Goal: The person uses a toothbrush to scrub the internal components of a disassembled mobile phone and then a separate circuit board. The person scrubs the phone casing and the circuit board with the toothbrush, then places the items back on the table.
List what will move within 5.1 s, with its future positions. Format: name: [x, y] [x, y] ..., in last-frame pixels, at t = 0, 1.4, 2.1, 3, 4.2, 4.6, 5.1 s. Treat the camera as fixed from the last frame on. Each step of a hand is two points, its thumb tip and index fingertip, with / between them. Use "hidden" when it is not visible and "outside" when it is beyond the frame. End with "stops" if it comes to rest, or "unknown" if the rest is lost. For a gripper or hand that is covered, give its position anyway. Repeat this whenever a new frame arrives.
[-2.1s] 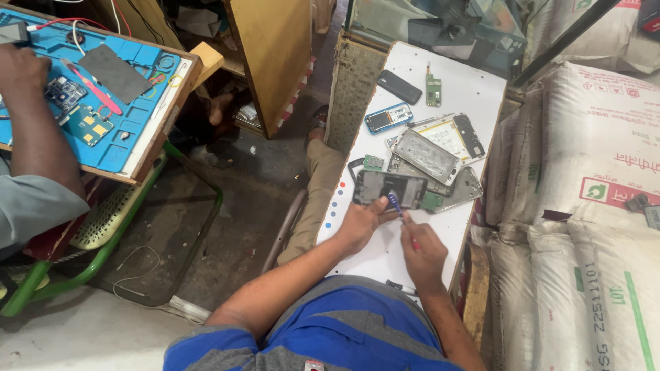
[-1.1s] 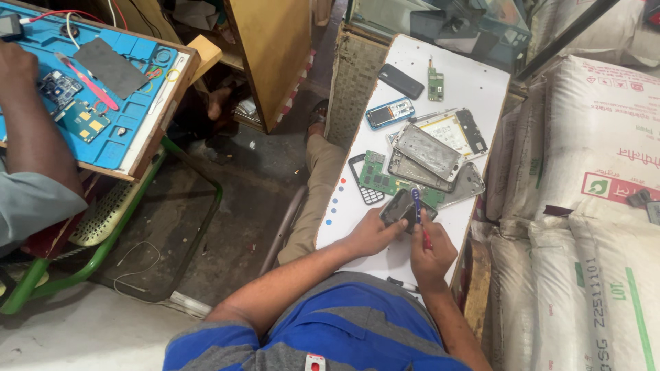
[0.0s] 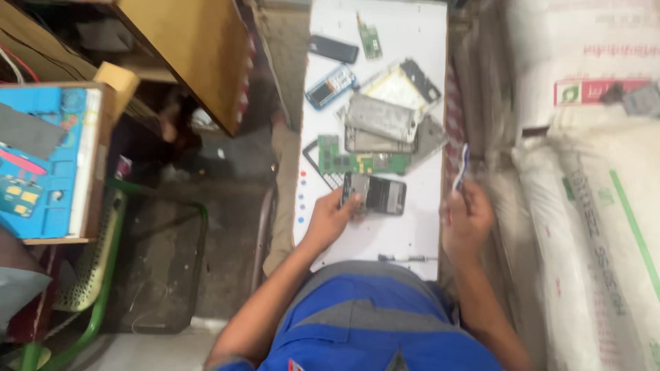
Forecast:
blue and red toothbrush: [459, 180] [442, 186] [437, 191] [441, 192] [360, 203] [373, 203] [400, 184]
black smartphone casing: [373, 195] [369, 211] stops
long green circuit board: [362, 161] [362, 161] [362, 161] [354, 180] [362, 181] [366, 192] [368, 200]
left hand: [361, 192]/[361, 193] [335, 210]/[332, 197] [340, 189]/[307, 143] [332, 189]/[304, 154] [312, 196]/[325, 179] [315, 196]/[331, 184] [330, 205]/[339, 193]
right hand: [454, 191]/[452, 178] [439, 196]/[443, 187] [435, 198]/[438, 186] [439, 201]/[444, 188] [371, 216]/[363, 202] [383, 212]/[377, 206] [403, 195]/[403, 193]

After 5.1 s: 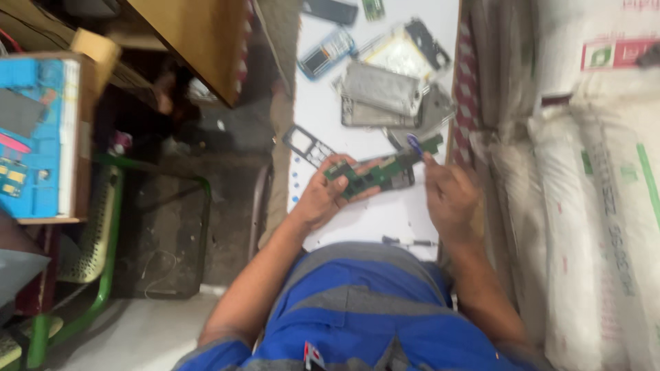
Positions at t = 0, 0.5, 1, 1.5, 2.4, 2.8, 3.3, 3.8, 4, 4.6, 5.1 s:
blue and red toothbrush: [421, 153] [466, 202] [424, 220] [464, 26] [441, 137] [396, 158] [380, 179] [419, 151] [373, 186] [370, 172] [413, 150]
long green circuit board: [384, 170] [383, 158] [382, 157] [387, 172] [387, 154] [382, 153] [392, 167] [375, 158] [386, 160] [378, 157] [379, 157]
small black and silver screwdriver: [410, 242] [410, 242] [426, 141] [445, 19] [412, 12] [412, 12] [412, 12] [412, 12] [412, 12] [412, 12] hidden
left hand: [342, 176]/[351, 162] [346, 161]/[353, 148] [344, 159]/[355, 147] [349, 166]/[362, 159] [346, 165]/[362, 150] [332, 170]/[358, 152] [346, 174]/[368, 164] [342, 174]/[355, 157] [347, 174]/[361, 160] [346, 170]/[357, 154] [338, 167]/[362, 154]
right hand: [424, 165]/[424, 163] [450, 215]/[461, 194] [430, 227]/[436, 215] [463, 40]/[468, 28] [431, 149]/[440, 129] [409, 179]/[402, 177] [397, 187]/[387, 179] [423, 170]/[420, 153] [393, 196]/[384, 186] [394, 187]/[387, 174] [410, 167]/[413, 176]

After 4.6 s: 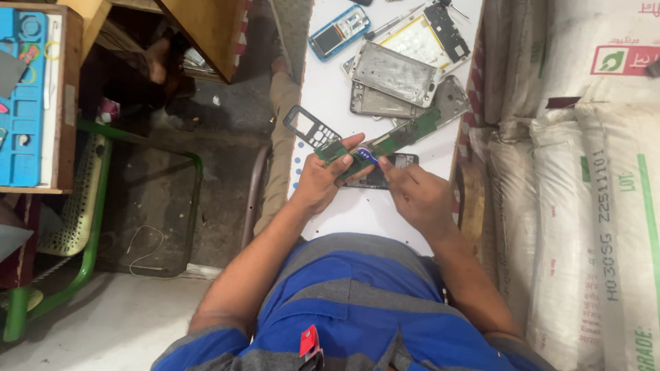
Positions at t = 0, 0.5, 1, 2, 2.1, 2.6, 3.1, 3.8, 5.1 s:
blue and red toothbrush: [373, 160] [419, 140] [441, 130] [442, 140] [443, 140] [431, 144] [393, 160] [359, 174] [362, 170]
left hand: [349, 155]/[361, 139] [341, 151]/[366, 140] [351, 152]/[371, 142] [350, 149]/[371, 142] [353, 151]/[373, 144] [355, 152]/[374, 130] [347, 154]/[373, 131] [322, 141]/[378, 132] [317, 140]/[353, 136]
right hand: [396, 177]/[391, 163] [414, 158]/[417, 167] [440, 150]/[442, 131] [445, 156]/[443, 157] [445, 157]/[445, 161] [428, 165]/[431, 146] [396, 175]/[393, 161] [373, 184]/[363, 170] [375, 190]/[365, 169]

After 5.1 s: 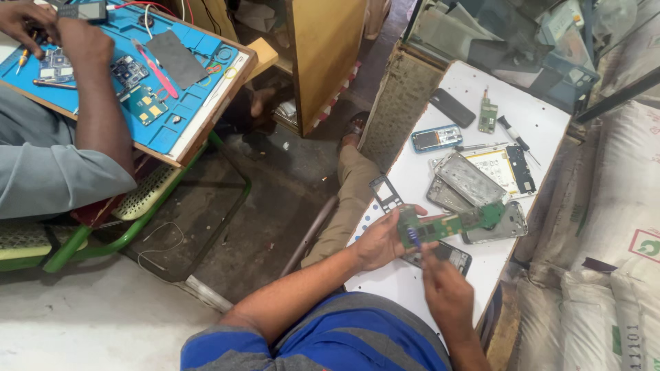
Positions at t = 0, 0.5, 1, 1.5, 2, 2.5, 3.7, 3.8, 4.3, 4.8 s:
blue and red toothbrush: [419, 244] [415, 247] [421, 251] [432, 247] [457, 249] [460, 241] [475, 247] [463, 251] [484, 248] [455, 260]
long green circuit board: [451, 224] [445, 211] [422, 189] [439, 200] [441, 201] [442, 210] [459, 234] [461, 234] [465, 239] [465, 240]
left hand: [394, 206]/[424, 214] [390, 204]/[416, 207] [413, 225]/[418, 207] [419, 235]/[432, 218] [420, 238]/[433, 223] [418, 243]/[432, 229] [423, 247]/[438, 227] stops
right hand: [423, 266]/[424, 244] [422, 264]/[425, 247] [428, 269]/[431, 250] [437, 266]/[438, 254] [456, 268]/[460, 251] [460, 261]/[459, 253] [479, 265]/[482, 271] [475, 276]/[471, 262] [486, 265]/[495, 279] [473, 281]/[469, 265]

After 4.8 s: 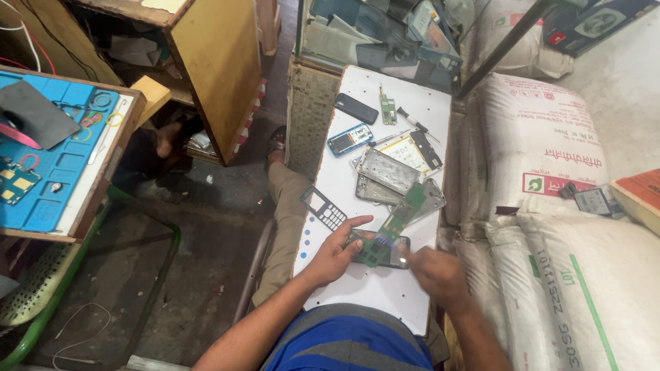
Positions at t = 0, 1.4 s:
blue and red toothbrush: [392, 245] [440, 219]
right hand: [411, 260]/[403, 247] [439, 237]/[441, 242]

